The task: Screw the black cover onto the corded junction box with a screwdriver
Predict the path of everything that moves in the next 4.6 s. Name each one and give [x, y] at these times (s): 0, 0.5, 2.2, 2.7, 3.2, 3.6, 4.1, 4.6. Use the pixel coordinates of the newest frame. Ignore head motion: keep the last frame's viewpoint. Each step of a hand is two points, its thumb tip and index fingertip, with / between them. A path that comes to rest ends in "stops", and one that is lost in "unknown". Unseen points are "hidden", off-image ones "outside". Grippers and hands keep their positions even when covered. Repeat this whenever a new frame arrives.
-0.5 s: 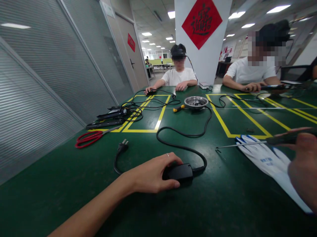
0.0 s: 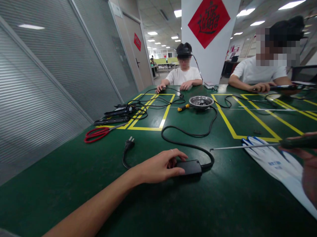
green-handled screwdriver: [262, 151] [243, 158] hidden [239, 160] [261, 167] [248, 161] [257, 161] [268, 166]
black junction box cover: [188, 167] [187, 167] [188, 168] [189, 167] [178, 154] [166, 147] [175, 145] [212, 167]
black junction box base: [189, 174] [186, 174] [186, 176] [189, 174] [181, 159] [168, 152] [178, 149] [167, 152]
circuit board with black power cord: [188, 169] [188, 170] [188, 171] [189, 170] [178, 156] [166, 149] [175, 147] [163, 149]
small black screw: [202, 159] [181, 167] hidden hidden hidden hidden hidden hidden
left hand: [184, 172]/[188, 159] [179, 158]/[184, 162] [180, 171]/[183, 170] [180, 171]/[182, 170] [181, 162]/[182, 146] [170, 152]/[168, 146] [180, 151]/[178, 140] [189, 167]/[186, 154]

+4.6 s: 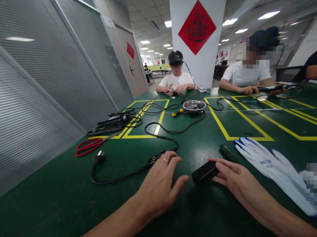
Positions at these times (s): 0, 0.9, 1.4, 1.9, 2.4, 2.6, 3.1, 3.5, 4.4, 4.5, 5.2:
black junction box cover: [206, 172] [219, 147] [216, 149] [214, 151] [214, 151] [214, 151] [214, 151] [214, 151] [218, 156] [219, 156] [195, 179]
black junction box base: [158, 161] [158, 161] [158, 161] [175, 170] [200, 182] [198, 188] [195, 190] [192, 185] [192, 186] [192, 187] [191, 193]
circuit board with black power cord: [157, 158] [155, 151] [153, 146] [159, 147] [190, 179] [193, 184] [193, 186] [189, 182] [189, 182] [188, 182] [185, 184]
left hand: [183, 174]/[181, 161] [162, 150]/[155, 149] [159, 146]/[153, 146] [163, 149]/[156, 146] [191, 185]/[187, 177] [196, 203]/[195, 175] [187, 197]/[196, 182] [187, 189]/[197, 174] [184, 189]/[200, 171] [187, 191]/[198, 171] [194, 190]/[196, 169]
right hand: [217, 163]/[208, 158] [219, 137]/[213, 143] [190, 157]/[186, 144] [182, 175]/[174, 167] [212, 180]/[202, 167] [212, 182]/[201, 175] [213, 186]/[199, 179] [219, 164]/[213, 149] [220, 162]/[219, 150] [220, 161]/[221, 149] [206, 199]/[204, 172]

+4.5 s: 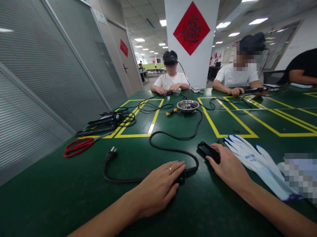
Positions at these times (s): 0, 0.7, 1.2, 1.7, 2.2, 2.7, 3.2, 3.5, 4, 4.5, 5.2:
green-handled screwdriver: [221, 143] [221, 143] [221, 143] [231, 156] [248, 145] [242, 135] [232, 135] [241, 138] [232, 146] [230, 148] [258, 141]
black junction box cover: [209, 152] [185, 173] [174, 173] [177, 173] [178, 173] [178, 172] [179, 171] [178, 171] [178, 171] [178, 170] [174, 172]
black junction box base: [181, 180] [176, 185] [176, 181] [178, 180] [179, 180] [179, 178] [179, 178] [179, 177] [180, 177] [180, 176] [175, 179]
small black screw: hidden [200, 139] [200, 139] [200, 139] [200, 139] [200, 139] [197, 137] [193, 142] [182, 164] [183, 165] hidden
left hand: [178, 186]/[189, 166] [183, 183]/[186, 165] [174, 182]/[182, 163] [178, 185]/[182, 162] [183, 187]/[185, 160] [178, 184]/[184, 167] [177, 182]/[184, 168] [179, 180]/[185, 170] [177, 174]/[184, 171] [179, 177]/[186, 168] [171, 184]/[175, 166]
right hand: [210, 157]/[211, 146] [195, 191]/[194, 166] [218, 156]/[216, 147] [221, 152]/[225, 147] [241, 130]/[237, 139] [248, 132]/[244, 131] [236, 136]/[237, 133] [247, 133]/[250, 130] [238, 139]/[237, 139] [234, 142]/[234, 139] [265, 131]/[270, 125]

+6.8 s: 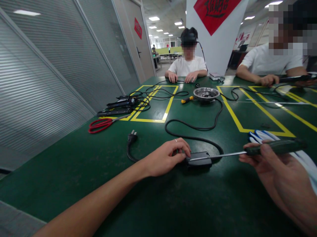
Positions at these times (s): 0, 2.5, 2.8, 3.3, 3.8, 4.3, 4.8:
green-handled screwdriver: [250, 151] hidden hidden hidden [271, 141] [272, 160] [250, 153]
black junction box cover: [199, 159] [196, 162] [198, 162] [199, 162] [199, 161] [174, 139] [173, 137]
black junction box base: [199, 165] [196, 169] [199, 168] [199, 168] [200, 168] [175, 143] [174, 141]
circuit board with black power cord: [199, 161] [195, 165] [197, 165] [198, 164] [198, 164] [173, 141] [172, 139]
left hand: [186, 156]/[192, 159] [196, 177]/[199, 157] [199, 173]/[204, 157] [199, 172]/[204, 154] [200, 175]/[204, 153] [178, 143]/[173, 133] [177, 140]/[171, 134]

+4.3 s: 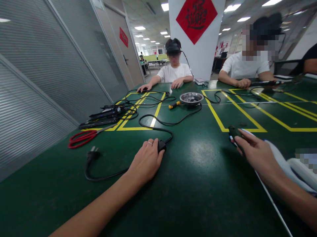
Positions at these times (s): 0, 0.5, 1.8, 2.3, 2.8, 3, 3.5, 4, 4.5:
green-handled screwdriver: [247, 155] [231, 151] [239, 155] stops
black junction box cover: [160, 145] [159, 144] [206, 157] [208, 153] [220, 146] [210, 135] [211, 139] [212, 144] [212, 144]
black junction box base: [162, 149] [162, 148] [161, 149] [160, 149] [160, 149] [160, 149] [160, 149] [163, 153] [183, 171]
circuit board with black power cord: [160, 147] [159, 146] [159, 146] [155, 141] [155, 142] [153, 141] [151, 139] [151, 138] [171, 151]
left hand: [165, 149]/[160, 140] [164, 146]/[159, 141] [160, 150]/[158, 145] [159, 142]/[154, 139] [158, 143]/[154, 141] [157, 142]/[153, 140] [155, 140]/[150, 139] [155, 139]/[150, 137] [173, 155]/[169, 148]
right hand: [235, 136]/[236, 129] [223, 147]/[223, 135] [217, 155]/[208, 145] [219, 150]/[210, 142] [220, 133]/[211, 136] [208, 133]/[207, 135] [198, 140]/[200, 130] [171, 155]/[162, 152] [202, 176]/[195, 164]

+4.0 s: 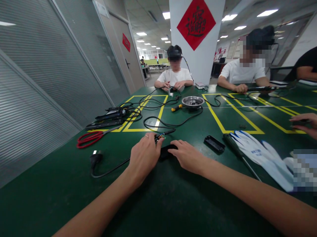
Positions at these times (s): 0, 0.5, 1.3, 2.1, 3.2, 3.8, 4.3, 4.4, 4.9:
green-handled screwdriver: [240, 155] [240, 155] [240, 155] [240, 155] [240, 155] [240, 155] [240, 155] [239, 152] [257, 134]
black junction box cover: [214, 144] [214, 144] [214, 144] [214, 144] [211, 145] [187, 169] stops
black junction box base: [168, 152] [188, 168] [188, 173] [190, 175] [184, 175] [188, 176] stops
circuit board with black power cord: [158, 138] [177, 150] [189, 167] [190, 172] [185, 170] [187, 171] stops
left hand: [162, 139]/[156, 137] [179, 154]/[175, 147] [187, 178]/[191, 161] [191, 181]/[198, 161] [191, 165]/[191, 154] [191, 179]/[193, 158] [193, 182]/[196, 159] [192, 180]/[198, 159] [194, 181]/[192, 153]
right hand: [176, 154]/[167, 151] [206, 172]/[200, 161] [203, 168]/[195, 161] [207, 166]/[199, 160] [219, 155]/[219, 139] [221, 156]/[218, 146] [228, 145]/[229, 140] [228, 147]/[233, 145] [256, 126]/[247, 131]

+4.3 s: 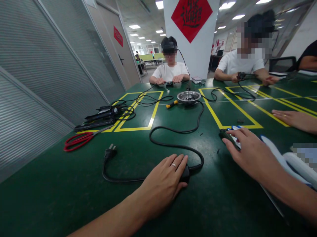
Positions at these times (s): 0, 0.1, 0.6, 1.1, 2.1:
green-handled screwdriver: [237, 149] [236, 150] [256, 130] [250, 131] [247, 137]
black junction box base: [184, 179] [184, 179] [183, 178] [183, 179] [181, 173]
small black screw: [201, 134] [201, 134] [201, 134] [201, 134] [190, 148]
left hand: [187, 184]/[190, 159] [186, 182]/[192, 159] [188, 183]/[186, 152] [188, 185]/[189, 163] [185, 178]/[185, 163]
right hand: [224, 143]/[226, 136] [225, 145]/[231, 141] [255, 121]/[246, 127] [257, 126]/[252, 125] [254, 133]/[250, 131]

